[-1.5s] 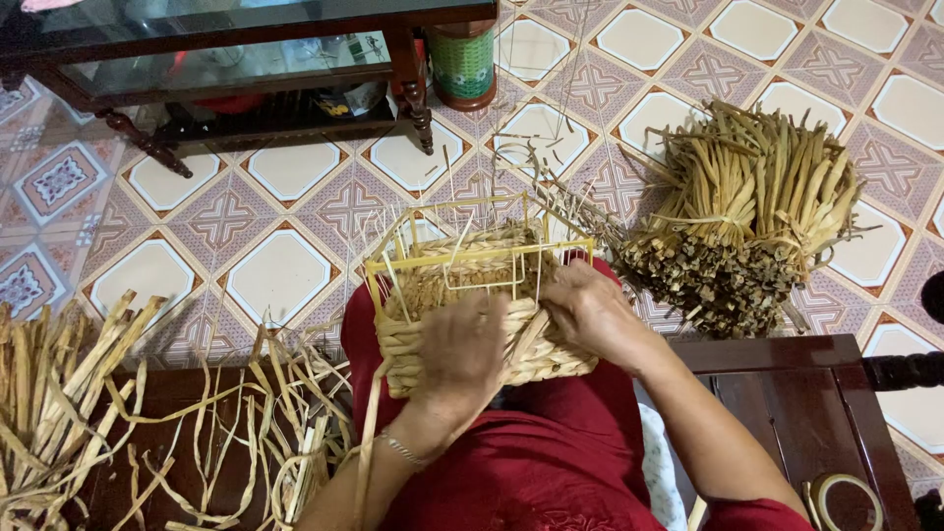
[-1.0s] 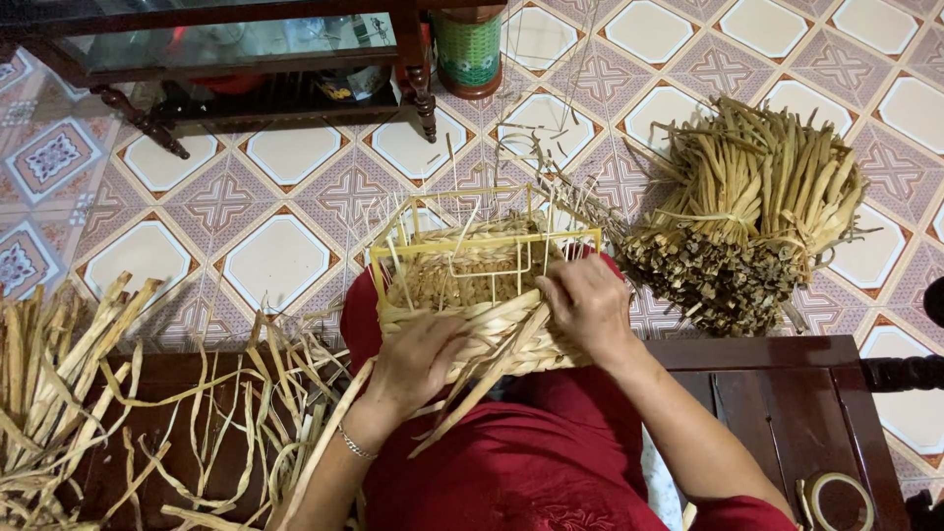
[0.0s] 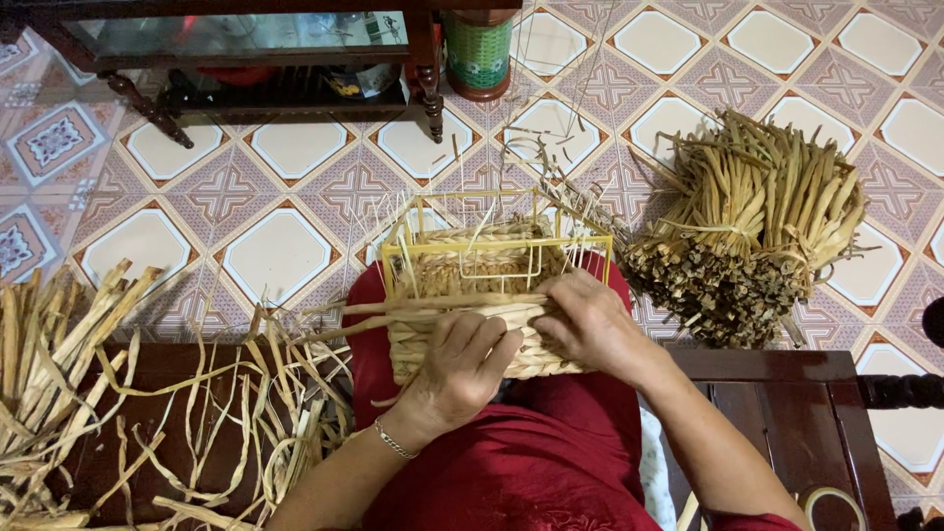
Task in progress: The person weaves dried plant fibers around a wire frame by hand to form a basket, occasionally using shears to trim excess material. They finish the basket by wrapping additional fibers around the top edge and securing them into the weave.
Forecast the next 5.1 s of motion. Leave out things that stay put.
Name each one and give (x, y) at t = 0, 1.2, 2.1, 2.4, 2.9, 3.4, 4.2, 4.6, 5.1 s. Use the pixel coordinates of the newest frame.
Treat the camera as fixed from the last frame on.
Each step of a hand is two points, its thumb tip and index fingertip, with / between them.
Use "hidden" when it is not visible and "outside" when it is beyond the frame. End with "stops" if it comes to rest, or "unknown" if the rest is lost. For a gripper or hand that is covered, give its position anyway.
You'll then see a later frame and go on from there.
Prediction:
long tan fiber strand: (420, 305) (462, 267) hidden hidden hidden hidden (444, 144) (596, 151) (639, 214)
shorter tan fiber strand: (376, 323) (371, 401) hidden hidden hidden hidden (461, 210) (488, 216) (532, 257)
left hand: (511, 347)/(515, 334) (521, 321)/(513, 320) (493, 343)/(482, 320) (479, 349)/(469, 350) (496, 376)/(474, 328) (450, 318)/(454, 320) (500, 302)/(499, 304) (492, 298)/(492, 287) (488, 300)/(507, 288)
right hand: (536, 322)/(543, 303) (539, 291)/(538, 276) (529, 296)/(537, 302) (527, 293)/(535, 301) (519, 282)/(531, 282) (511, 316)/(511, 303) (514, 306)/(523, 288) (508, 327)/(517, 289) (506, 330)/(516, 315)

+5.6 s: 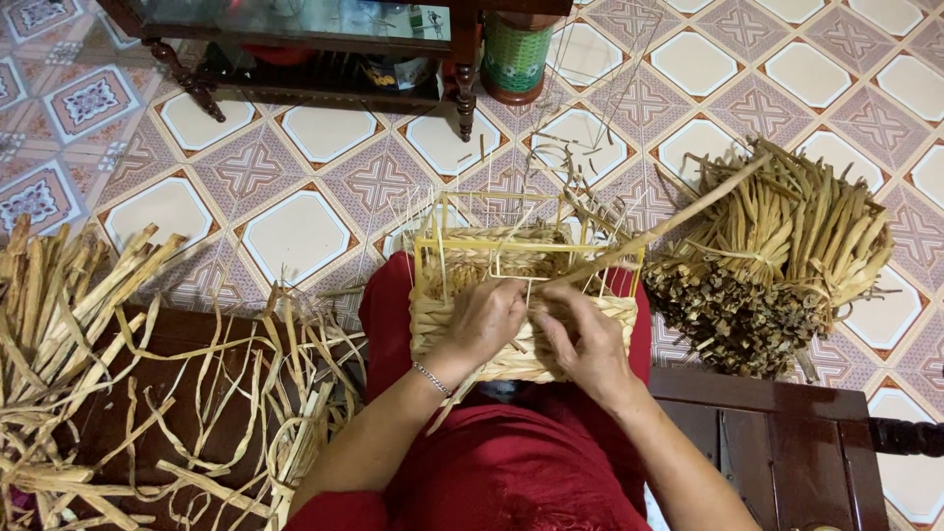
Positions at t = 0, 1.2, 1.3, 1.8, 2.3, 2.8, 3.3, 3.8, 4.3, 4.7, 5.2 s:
long tan fiber strand: (664, 226) (626, 244) (625, 247) (574, 269) (563, 274) (491, 294) (472, 316) (386, 314) (386, 323) (383, 365) (383, 387)
shorter tan fiber strand: hidden (561, 295) (562, 295) (488, 347) (482, 356) (475, 366) (475, 366) (477, 367) (495, 289) (517, 297) (529, 296)
left hand: (515, 296)/(519, 296) (517, 310)/(504, 294) (519, 310)/(509, 285) (474, 308)/(479, 305) (513, 313)/(501, 311) (430, 323)/(438, 322) (451, 327)/(455, 314) (417, 375)/(417, 380) (480, 370)/(482, 371) (510, 300)/(507, 311) (515, 338)/(507, 343)
right hand: (539, 317)/(544, 292) (618, 298)/(609, 298) (617, 298)/(613, 307) (621, 299)/(616, 306) (626, 299)/(619, 308) (630, 302)/(620, 313) (631, 299)/(627, 299) (530, 330)/(522, 301) (528, 316)/(527, 299) (542, 314)/(542, 307) (541, 307)/(538, 300)

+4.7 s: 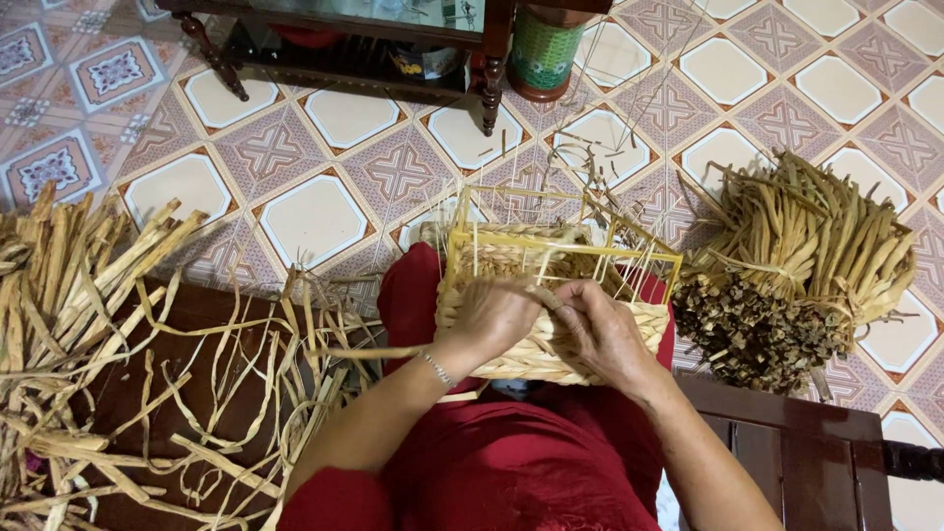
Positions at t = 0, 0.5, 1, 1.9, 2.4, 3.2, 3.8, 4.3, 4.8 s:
woven basket on yellow wire frame: (555, 291) (553, 292) (557, 287) (560, 291) (561, 294) (567, 294) (563, 295) (573, 295) (562, 299)
long tan fiber strand: (395, 351) (395, 373) (405, 334) (423, 263) (528, 191) (370, 313) (371, 307) (391, 340) (461, 344)
shorter tan fiber strand: (534, 292) (546, 292) (491, 338) hidden hidden (494, 352) (474, 305) (484, 303) (493, 301)
left hand: (525, 295)/(522, 306) (530, 333)/(521, 337) (471, 300)/(469, 292) (492, 289)/(491, 285) (510, 293)/(507, 309) (451, 304)/(452, 303) (480, 309)/(471, 305) (501, 305)/(495, 307) (466, 304)/(449, 301)
right hand: (558, 311)/(559, 304) (558, 304)/(555, 297) (528, 317)/(530, 301) (520, 311)/(520, 311) (533, 308)/(530, 302) (514, 292)/(523, 295) (496, 313)/(494, 294) (518, 296)/(518, 290) (489, 319)/(493, 316)

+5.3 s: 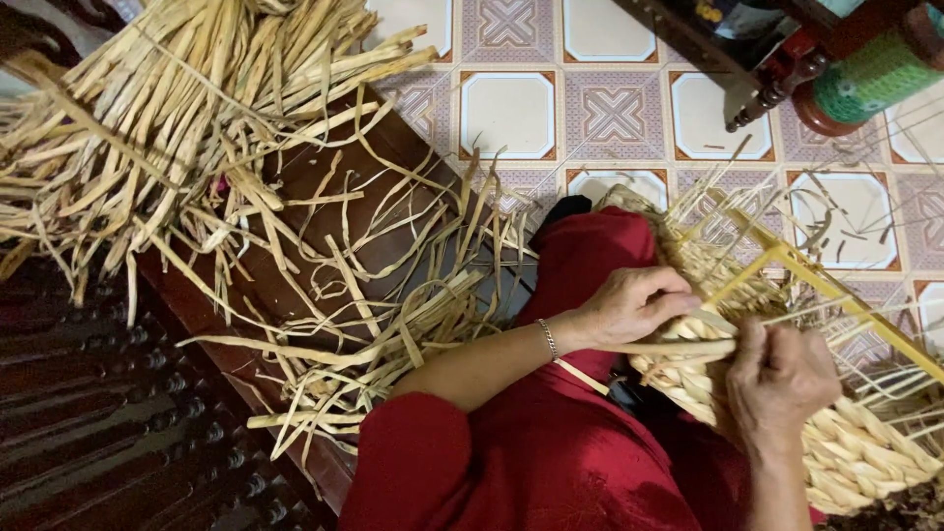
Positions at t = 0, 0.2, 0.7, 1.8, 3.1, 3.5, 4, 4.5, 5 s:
woven basket on yellow wire frame: (782, 361) (780, 359) (775, 355) (758, 328) (843, 366) (830, 364) (829, 357) (846, 367) (816, 364)
long tan fiber strand: (664, 350) (634, 345) (620, 342) (630, 322) hidden hidden (675, 316) (766, 224) (796, 238)
shorter tan fiber strand: (714, 319) (699, 317) (692, 316) (707, 296) (755, 385) hidden hidden hidden hidden
wide flat yellow-green fiber strand: hidden hidden hidden (354, 326) (582, 229) (559, 217) (565, 247) (550, 243) (634, 299)
left hand: (692, 302)/(687, 297) (624, 241)/(621, 243) (461, 233)/(451, 233) (466, 315)/(447, 298) (730, 323)/(740, 306) (719, 317)/(722, 318) (628, 312)/(642, 304) (736, 287)/(741, 283) (702, 274)/(746, 248)
right hand: (750, 322)/(761, 350) (750, 328)/(766, 361) (743, 325)/(752, 348) (768, 325)/(767, 332) (738, 341)/(750, 345) (740, 312)/(748, 323) (720, 298)/(726, 295) (740, 295)/(760, 275) (712, 298)/(703, 289)

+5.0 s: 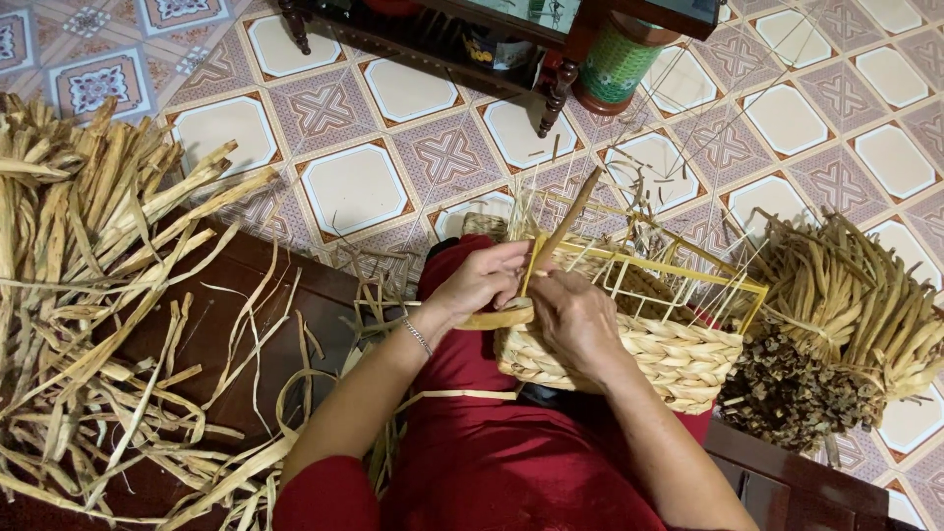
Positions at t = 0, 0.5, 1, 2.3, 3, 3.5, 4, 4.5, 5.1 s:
woven basket on yellow wire frame: (624, 310) (622, 308) (619, 309) (628, 305) (594, 241) (565, 270) (554, 284) stops
long tan fiber strand: (566, 221) (544, 246) (499, 255) hidden (628, 198) (639, 278) (647, 334) (632, 349) (630, 357)
wide flat yellow-green fiber strand: (479, 320) (491, 336) (487, 340) (376, 241) (615, 140) (600, 221) (603, 250) (580, 268) (576, 323)
left hand: (520, 277)/(541, 242) (496, 278)/(504, 261) (477, 267)/(489, 271) (506, 252)/(499, 242) (463, 215)/(438, 190) (477, 260)/(437, 220) (473, 269)/(425, 229) (641, 315)/(642, 317) (663, 315)/(666, 330)
right hand: (534, 292)/(527, 287) (540, 291)/(532, 286) (513, 288)/(524, 281) (520, 273)/(525, 266) (740, 209)/(735, 193) (715, 291)/(715, 273) (683, 316)/(689, 295) (666, 317)/(664, 309) (663, 313)/(663, 318)

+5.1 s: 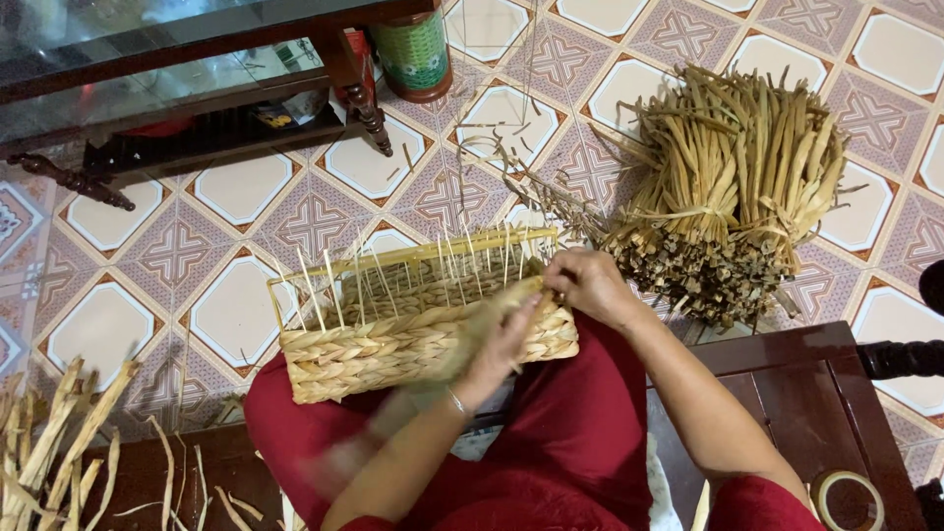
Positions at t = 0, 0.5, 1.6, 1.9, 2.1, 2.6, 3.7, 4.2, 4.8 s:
woven basket on yellow wire frame: (425, 319) (427, 318) (424, 319) (427, 317) (427, 314) (431, 311) (465, 289) (470, 297) (466, 289)
long tan fiber strand: (536, 337) (536, 345) (510, 278) (506, 270) hidden hidden hidden hidden hidden
wide flat yellow-green fiber strand: (465, 339) (392, 311) (390, 358) (417, 351) (435, 346) (481, 335) (497, 321) (496, 327) (492, 318)
narrow pale fiber strand: hidden hidden hidden hidden hidden hidden (238, 507) outside (185, 528)
left hand: (535, 288)/(547, 299) (487, 304)/(476, 293) (520, 278)/(522, 271) (515, 287)/(523, 297) (521, 307)/(524, 303) (473, 300)/(462, 306) (310, 505)/(287, 516) (201, 518)/(203, 510) (242, 524)/(249, 524)
right hand: (543, 279)/(545, 283) (554, 285)/(544, 287) (530, 290)/(530, 289) (534, 282)/(533, 280) (528, 281)/(532, 289) (529, 280)/(533, 282) (560, 266)/(558, 265) stops

